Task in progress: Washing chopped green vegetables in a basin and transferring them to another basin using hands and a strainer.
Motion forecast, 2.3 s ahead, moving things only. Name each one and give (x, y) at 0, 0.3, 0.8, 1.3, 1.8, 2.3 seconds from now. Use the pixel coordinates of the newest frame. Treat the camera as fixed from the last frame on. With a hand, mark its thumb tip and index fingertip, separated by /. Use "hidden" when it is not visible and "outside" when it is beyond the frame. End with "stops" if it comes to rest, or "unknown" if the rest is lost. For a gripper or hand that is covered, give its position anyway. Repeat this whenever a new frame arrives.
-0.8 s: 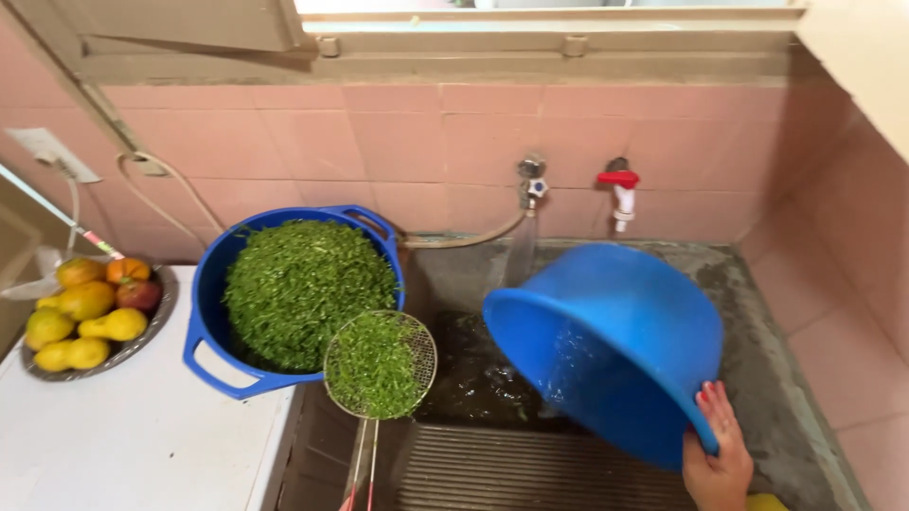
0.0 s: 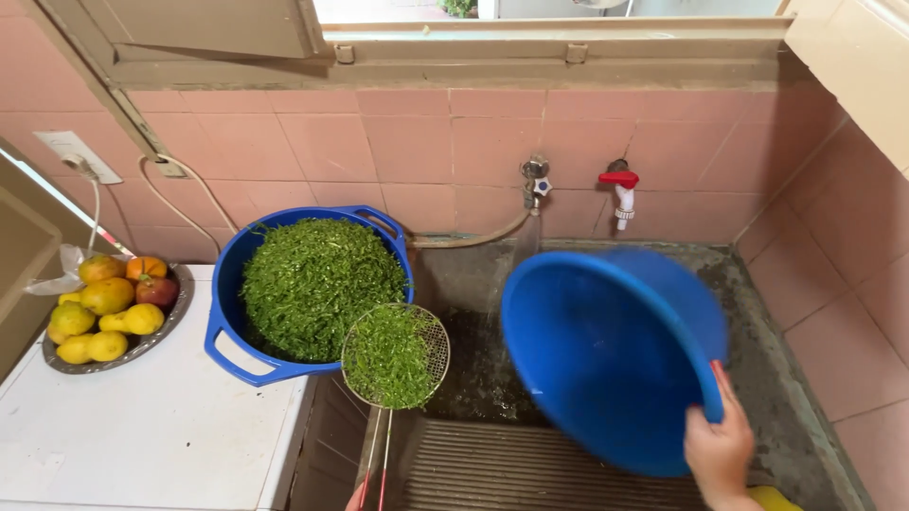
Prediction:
blue plastic basin: (615, 358) (550, 337) (520, 341) stops
wire mesh strainer with red handle: hidden hidden (505, 358) (494, 378) (490, 401) (508, 333)
right hand: (702, 410)/(714, 366) (609, 372)/(618, 368) (568, 390)/(575, 392) (566, 391)/(572, 392) (567, 396)/(573, 397) (566, 399)/(572, 400)

